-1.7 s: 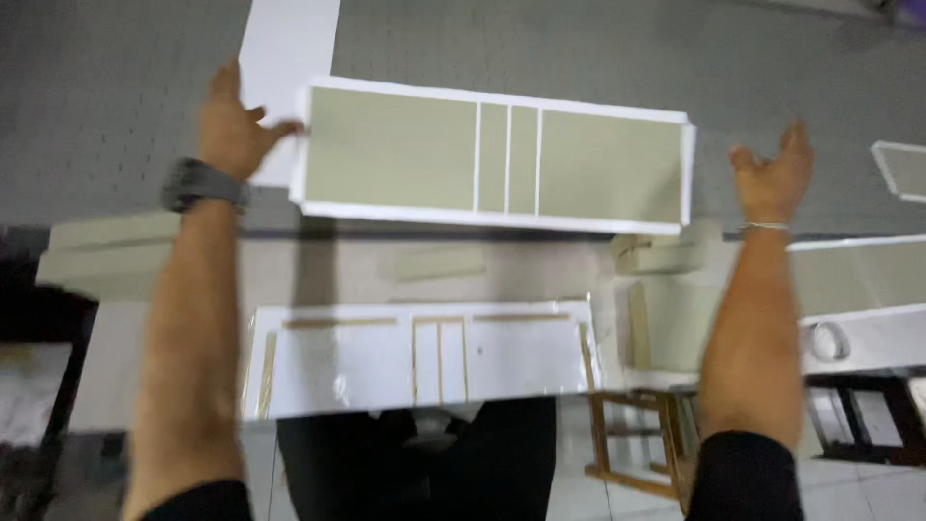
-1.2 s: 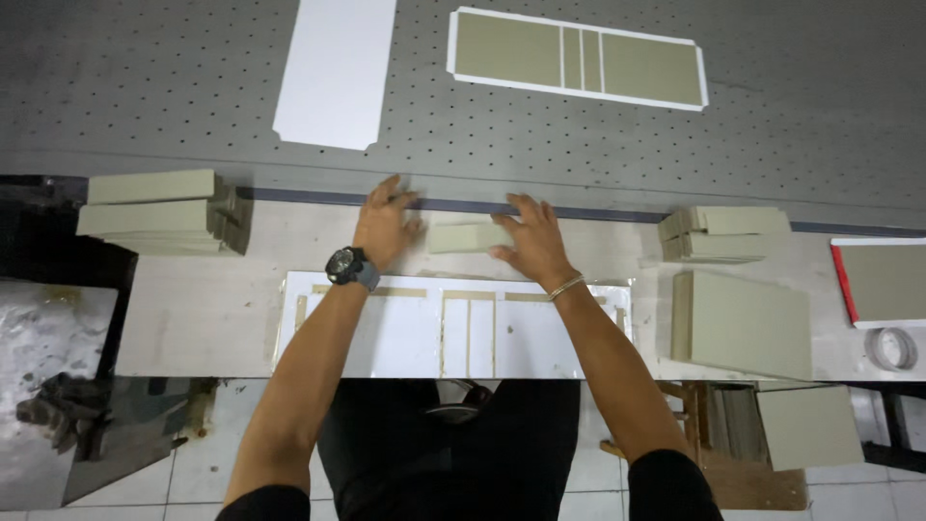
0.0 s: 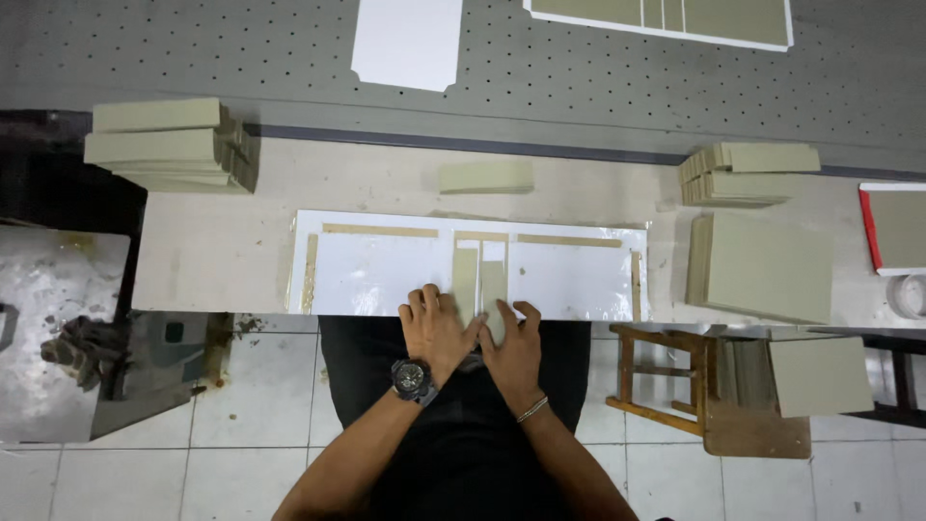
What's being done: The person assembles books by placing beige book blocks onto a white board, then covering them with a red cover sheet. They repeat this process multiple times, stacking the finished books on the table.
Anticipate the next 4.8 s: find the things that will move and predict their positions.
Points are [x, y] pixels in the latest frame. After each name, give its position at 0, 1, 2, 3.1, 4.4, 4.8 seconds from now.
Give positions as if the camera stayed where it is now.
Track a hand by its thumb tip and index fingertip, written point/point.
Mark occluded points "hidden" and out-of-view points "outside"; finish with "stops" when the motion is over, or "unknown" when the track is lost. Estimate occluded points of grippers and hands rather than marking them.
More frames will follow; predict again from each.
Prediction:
large beige board: hidden hidden [824, 287] [384, 285] [388, 278] [387, 277]
large beige board: [767, 268] [767, 268] [854, 316] [608, 308] [573, 283] [574, 283]
left hand: [479, 327]/[448, 316] [480, 309]/[473, 259] [744, 270]/[780, 248] [338, 259]/[320, 261] [419, 339]/[418, 281] [429, 329]/[416, 272]
right hand: [485, 333]/[501, 310] [486, 293]/[499, 264] [803, 352]/[803, 330] [586, 337]/[563, 321] [538, 347]/[538, 305] [524, 292]/[541, 258]

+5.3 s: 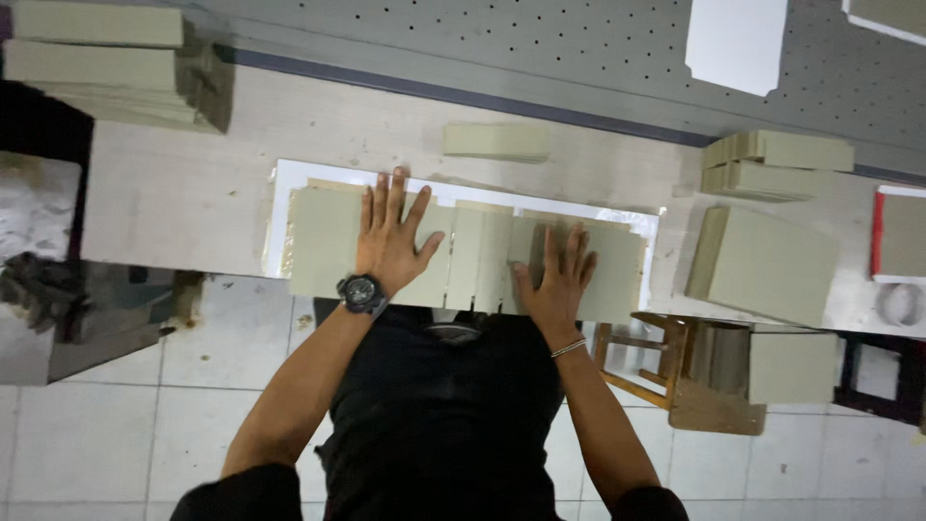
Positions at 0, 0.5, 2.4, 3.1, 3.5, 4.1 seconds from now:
red cover sheet with white back: [735, 43] outside [582, 265] [471, 277] [476, 277] [469, 273]
left hand: [445, 245]/[430, 197] [446, 242]/[429, 191] [377, 219]/[344, 208] [312, 226]/[280, 213] [308, 228]/[280, 213] [303, 230]/[263, 216]
right hand: [518, 271]/[550, 235] [661, 71]/[729, 45] [859, 276]/[865, 299] [689, 282]/[686, 262] [673, 285]/[674, 265] [635, 272]/[639, 251]

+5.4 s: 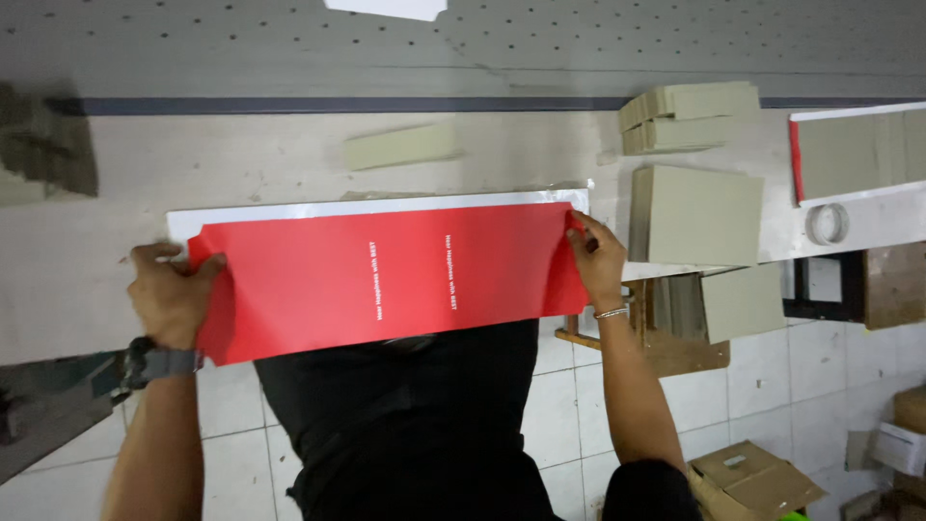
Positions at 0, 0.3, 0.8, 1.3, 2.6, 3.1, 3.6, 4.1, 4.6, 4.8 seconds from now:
red cover sheet with white back: [405, 278] [404, 270] [402, 272] [402, 272] [401, 247] outside outside [426, 20] outside outside
narrow beige spine strip: hidden hidden hidden hidden hidden [384, 1] outside [434, 23] outside outside
large beige board: hidden hidden hidden hidden hidden [522, 38] [496, 47] [511, 93] [484, 2] [483, 3]
left hand: [219, 269]/[173, 261] [237, 259]/[164, 227] [301, 276]/[270, 235] [300, 276]/[268, 235] [178, 291]/[177, 276] outside outside [381, 41]/[362, 16] [351, 26]/outside [377, 156]/[351, 106]
right hand: [572, 240]/[574, 220] [527, 231]/[575, 206] [377, 270]/[398, 226] [421, 265]/[450, 228] [618, 242]/[622, 242] [627, 46]/[659, 14] [570, 47]/[589, 45] [574, 122]/[624, 121] [555, 6]/[625, 18] [514, 51]/[546, 18]

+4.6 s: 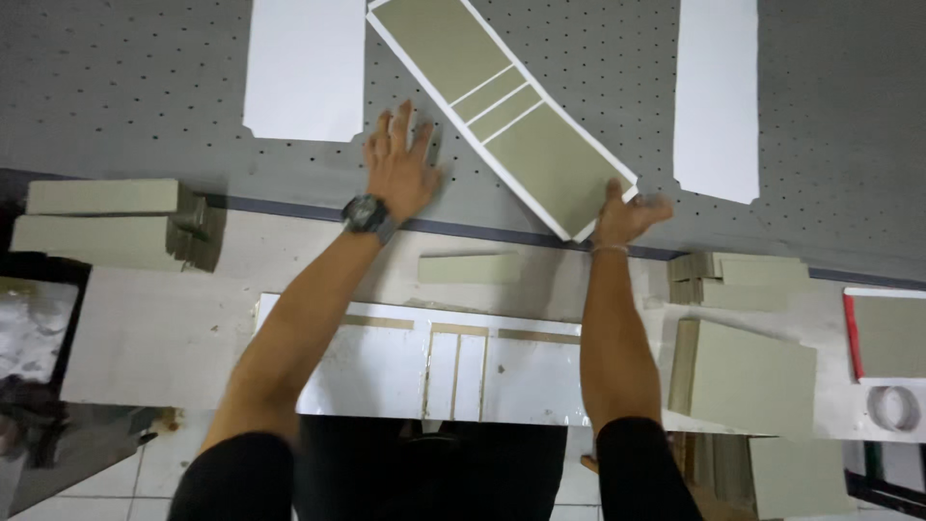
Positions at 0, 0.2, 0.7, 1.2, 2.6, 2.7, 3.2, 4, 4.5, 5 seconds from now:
red cover sheet with white back: [498, 104] [500, 110] [758, 196] stops
narrow beige spine strip: [489, 94] [491, 102] [771, 179] stops
narrow beige spine strip: [506, 114] [509, 121] [788, 196] stops
large beige board: [441, 41] [442, 48] [732, 134] stops
large beige board: [557, 168] [556, 172] [767, 207] stops
narrow beige spine strip: [469, 268] [469, 268] [474, 266] [409, 326] [435, 390] [433, 392] [443, 387] stops
narrow beige spine strip: hidden hidden hidden [473, 286] [464, 390] stops
large beige board: hidden hidden hidden hidden hidden hidden hidden [780, 436] [765, 501] [375, 349]
large beige board: [752, 379] [752, 379] [752, 379] [752, 379] [752, 379] [752, 379] [752, 379] [776, 451] [814, 501] [614, 424]
left hand: [447, 174]/[436, 124] [445, 276]/[432, 231] [449, 295]/[442, 265] [408, 370]/[387, 365] [443, 433]/[442, 368] [444, 436]/[443, 370] [442, 424]/[443, 361] [714, 393]/[744, 368] [755, 456]/[760, 434] [313, 388]/[313, 403]
right hand: [617, 175]/[679, 193] [577, 206]/[609, 187] [555, 332]/[573, 313] [499, 289]/[520, 272] [464, 417]/[467, 439] [462, 412]/[467, 436] [488, 424]/[479, 437] [745, 491]/[770, 464] outside [601, 463]/[579, 441]

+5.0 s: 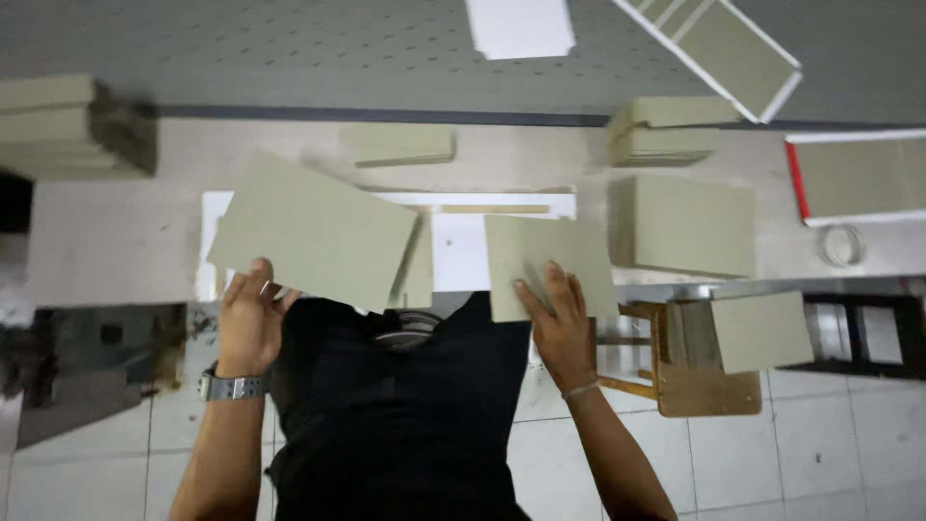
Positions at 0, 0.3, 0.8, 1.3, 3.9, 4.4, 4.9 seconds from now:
red cover sheet with white back: [521, 26] [521, 26] [521, 26] [521, 26] [517, 185] [417, 281] [410, 276]
large beige board: [315, 232] [287, 269] [298, 265] [298, 264] [225, 254] hidden hidden
large beige board: [550, 268] [498, 259] [493, 254] [491, 270] [491, 270] hidden hidden
left hand: [261, 276]/[264, 290] [264, 317]/[266, 310] [276, 310]/[280, 315] [275, 305]/[278, 321] [301, 211]/[276, 196] [233, 282]/[236, 244] [235, 272]/[237, 235]
right hand: [544, 309]/[519, 289] [489, 299]/[458, 284] [484, 296]/[454, 275] [506, 112]/[550, 65] unknown

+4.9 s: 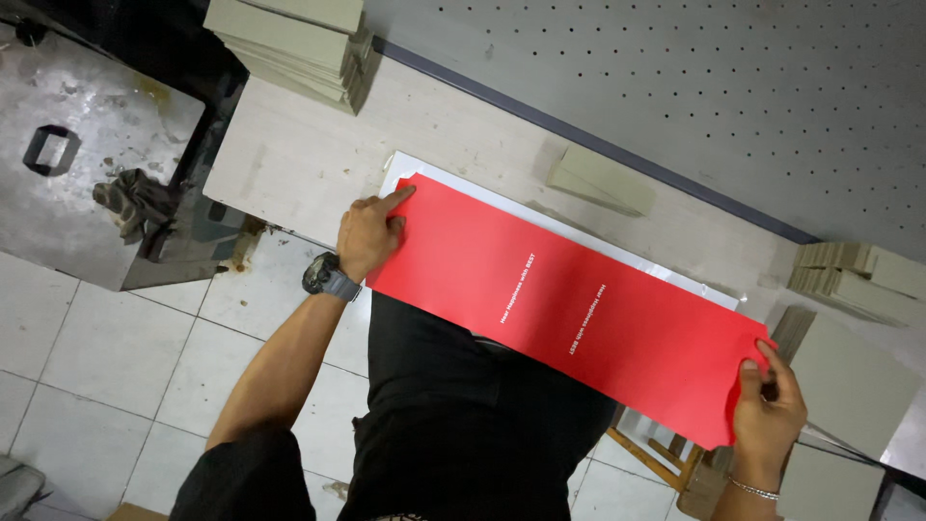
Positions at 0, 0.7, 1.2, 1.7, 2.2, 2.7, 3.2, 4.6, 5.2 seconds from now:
red cover sheet with white back: [557, 307] [539, 293] stops
left hand: [395, 229]/[410, 194] [391, 223]/[404, 189] [390, 224]/[400, 190] [450, 232]/[415, 192] [447, 235]/[412, 195] [443, 235]/[414, 192] [445, 237]/[424, 195] outside [592, 199]/[611, 173]
right hand: [750, 371]/[759, 353] [713, 349]/[721, 331] [705, 341]/[716, 323] [528, 266]/[584, 244] [614, 311]/[664, 290] [506, 275]/[554, 246] [499, 279]/[549, 246] unknown

